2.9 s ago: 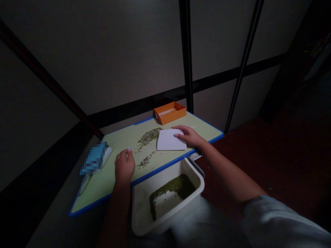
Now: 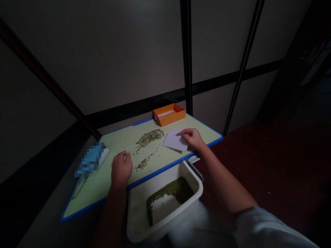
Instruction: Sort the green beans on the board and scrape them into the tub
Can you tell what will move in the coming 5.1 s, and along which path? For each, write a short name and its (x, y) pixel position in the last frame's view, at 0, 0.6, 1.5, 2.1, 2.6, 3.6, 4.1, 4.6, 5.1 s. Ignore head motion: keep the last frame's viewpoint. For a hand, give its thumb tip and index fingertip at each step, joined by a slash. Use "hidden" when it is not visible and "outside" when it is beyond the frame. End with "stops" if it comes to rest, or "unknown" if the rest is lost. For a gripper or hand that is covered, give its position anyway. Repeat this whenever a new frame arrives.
white plastic scraper: (175, 140) (172, 143) (179, 137) (190, 126) (184, 134) (167, 140) (167, 141) (164, 147) (161, 156)
right hand: (182, 137)/(176, 136) (179, 140)/(171, 139) (184, 139)/(179, 135) (195, 125)/(194, 122) (187, 130)/(185, 125) (169, 136)/(164, 130) (169, 138)/(165, 133) (166, 144)/(162, 138) (162, 151)/(158, 145)

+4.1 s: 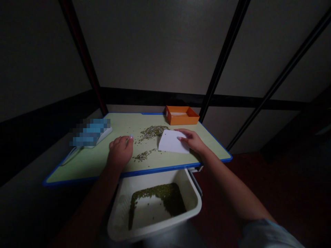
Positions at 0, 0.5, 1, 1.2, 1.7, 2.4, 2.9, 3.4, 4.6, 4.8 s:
white plastic scraper: (173, 141) (169, 146) (164, 154) (164, 155) (177, 145) (159, 166) (160, 162) (161, 162) (177, 143) (178, 144)
right hand: (177, 139)/(174, 132) (173, 144)/(170, 136) (167, 150)/(164, 142) (168, 150)/(164, 143) (184, 142)/(183, 135) (173, 175)/(161, 169) (172, 176)/(160, 162) (175, 175)/(161, 163) (185, 143)/(185, 144) (187, 145)/(186, 147)

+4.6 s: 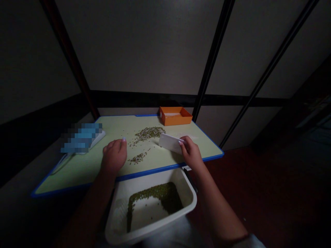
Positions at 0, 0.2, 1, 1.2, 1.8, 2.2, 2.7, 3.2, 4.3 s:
white plastic scraper: (171, 143) (172, 145) (163, 154) (164, 156) (165, 162) (161, 171) (163, 172) (166, 165) (159, 160)
right hand: (179, 143)/(179, 144) (181, 145)/(180, 146) (174, 157)/(170, 159) (174, 158)/(169, 160) (173, 164)/(167, 163) (170, 174)/(165, 172) (172, 173)/(165, 172) (177, 167)/(170, 167) (169, 168)/(160, 162)

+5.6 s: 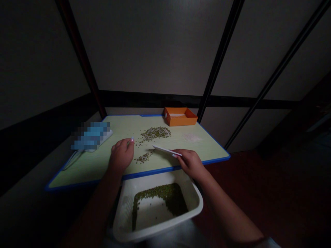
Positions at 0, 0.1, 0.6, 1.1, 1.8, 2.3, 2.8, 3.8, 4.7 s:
white plastic scraper: (167, 151) (168, 149) (169, 146) (166, 146) (161, 141) (163, 148) (173, 148) (170, 152) (169, 152)
right hand: (174, 156)/(168, 153) (174, 155)/(168, 152) (177, 149)/(172, 150) (174, 146)/(170, 151) (167, 140)/(169, 145) (171, 145)/(175, 151) (179, 142)/(183, 149) (178, 144)/(181, 150) (176, 144)/(181, 150)

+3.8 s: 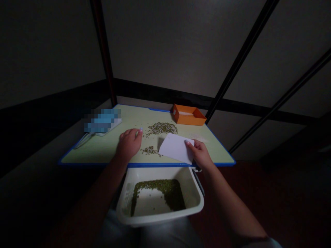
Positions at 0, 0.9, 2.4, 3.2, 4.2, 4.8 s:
white plastic scraper: (176, 148) (175, 148) (182, 153) (170, 157) (183, 149) (182, 149)
right hand: (185, 141)/(187, 148) (184, 141)/(187, 148) (193, 151)/(190, 158) (180, 166)/(173, 159) (193, 144)/(190, 152) (192, 144)/(189, 152)

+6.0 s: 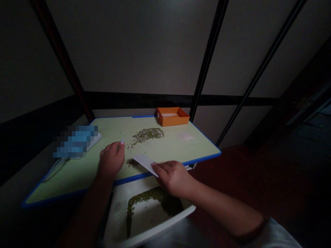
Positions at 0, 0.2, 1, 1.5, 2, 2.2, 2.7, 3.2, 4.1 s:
white plastic scraper: (147, 164) (146, 165) (144, 149) (172, 138) (168, 137) (154, 137) (141, 131) (134, 138) (156, 128)
left hand: (122, 144)/(124, 145) (122, 144)/(124, 145) (121, 144)/(122, 145) (122, 144)/(124, 145) (121, 145)/(124, 146) (119, 144)/(123, 147) (117, 143)/(122, 146) (113, 143)/(117, 142) (113, 142)/(119, 145)
right hand: (155, 174)/(151, 167) (155, 176)/(151, 170) (153, 161)/(149, 161) (177, 147)/(175, 147) (174, 142)/(171, 141) (161, 137)/(159, 141) (145, 128)/(146, 130) (140, 132)/(146, 136) (159, 122)/(162, 124)

